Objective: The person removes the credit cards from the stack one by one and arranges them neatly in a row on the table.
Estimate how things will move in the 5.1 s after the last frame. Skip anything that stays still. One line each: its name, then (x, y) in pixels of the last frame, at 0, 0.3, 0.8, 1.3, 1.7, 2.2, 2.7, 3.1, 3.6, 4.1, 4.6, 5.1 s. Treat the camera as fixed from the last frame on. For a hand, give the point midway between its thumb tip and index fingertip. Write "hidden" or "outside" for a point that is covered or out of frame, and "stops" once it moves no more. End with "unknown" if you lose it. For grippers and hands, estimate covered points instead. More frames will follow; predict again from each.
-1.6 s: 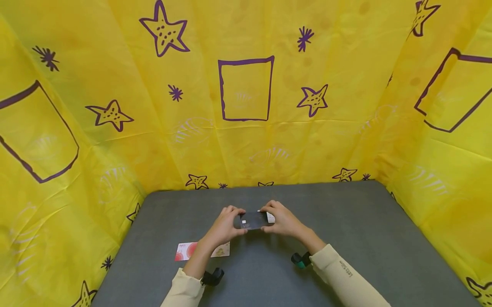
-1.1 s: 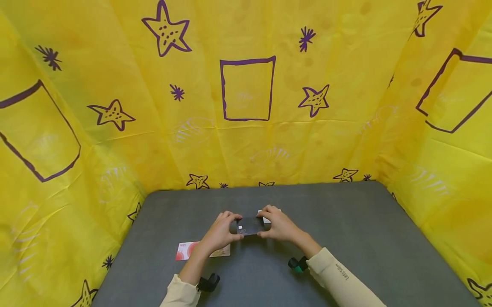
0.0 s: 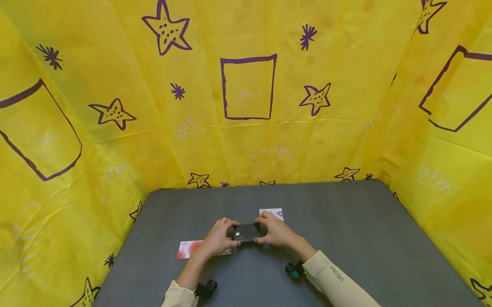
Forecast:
black credit card: (248, 233) (247, 235) (247, 239) (246, 241) stops
left hand: (236, 237) (236, 239) (236, 243) (235, 246) (234, 248) (233, 248) (233, 248) (233, 236) (240, 226) (252, 220) (260, 221) (262, 220)
right hand: (251, 235) (251, 237) (250, 241) (249, 244) (248, 246) (248, 247) (248, 246) (251, 237) (262, 224) (269, 218) (271, 221) (274, 219)

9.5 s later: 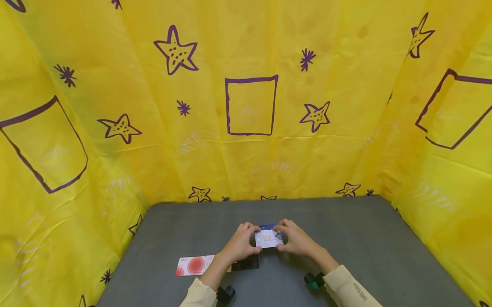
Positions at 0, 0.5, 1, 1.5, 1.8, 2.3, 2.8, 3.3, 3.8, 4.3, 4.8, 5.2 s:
white credit card: (269, 239) (269, 244) (271, 251) (271, 255) stops
left hand: (259, 242) (260, 247) (261, 256) (261, 261) (261, 263) (260, 263) (260, 263) (258, 253) (256, 242) (258, 237) (261, 235) (263, 235)
right hand: (272, 241) (272, 246) (274, 254) (274, 260) (274, 260) (274, 261) (273, 261) (275, 252) (278, 239) (278, 233) (275, 233) (273, 234)

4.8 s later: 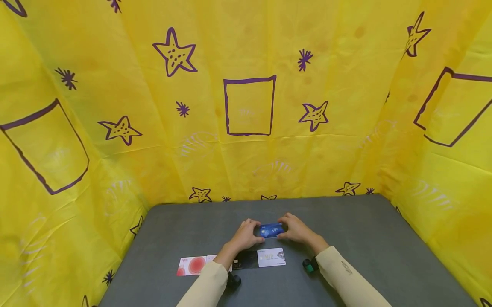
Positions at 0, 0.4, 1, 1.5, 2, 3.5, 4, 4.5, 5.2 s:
dark blue VIP card: (271, 230) (271, 230) (270, 230) (271, 230) (271, 228) (274, 226) (276, 227) (278, 230) (286, 234)
left hand: (261, 234) (264, 235) (264, 233) (264, 234) (263, 232) (266, 230) (268, 231) (270, 233) (278, 238)
right hand: (275, 232) (273, 233) (274, 233) (274, 233) (274, 231) (276, 230) (278, 231) (281, 233) (290, 238)

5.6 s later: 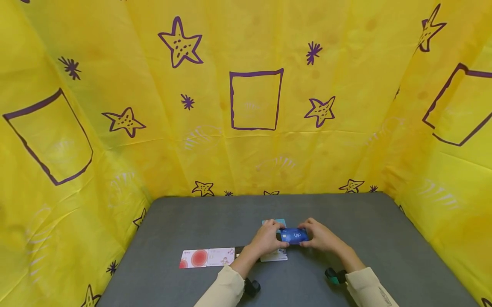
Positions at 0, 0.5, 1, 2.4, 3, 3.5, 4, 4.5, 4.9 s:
dark blue VIP card: (294, 235) (296, 242) (299, 246) (299, 251) stops
left hand: (285, 239) (287, 244) (290, 250) (281, 240) (269, 227) stops
right hand: (297, 239) (301, 245) (303, 250) (297, 239) (286, 229) (278, 229) stops

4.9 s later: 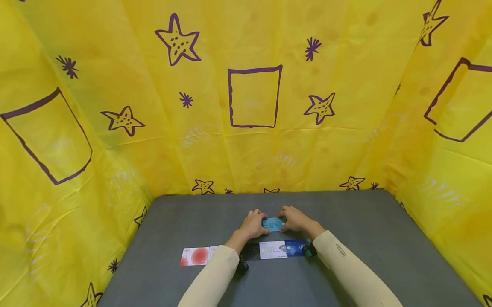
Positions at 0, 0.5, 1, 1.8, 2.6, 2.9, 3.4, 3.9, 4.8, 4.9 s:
teal credit card: (273, 224) (273, 224) (276, 223) (286, 222) (291, 223) (297, 225) (307, 234) (316, 242) (327, 245) (327, 245)
left hand: (267, 227) (267, 228) (269, 227) (277, 226) (283, 226) (288, 229) (299, 239) (308, 247) (319, 250) (318, 250)
right hand: (277, 227) (278, 227) (280, 226) (287, 226) (294, 226) (300, 229) (311, 238) (319, 246) (332, 248) (332, 249)

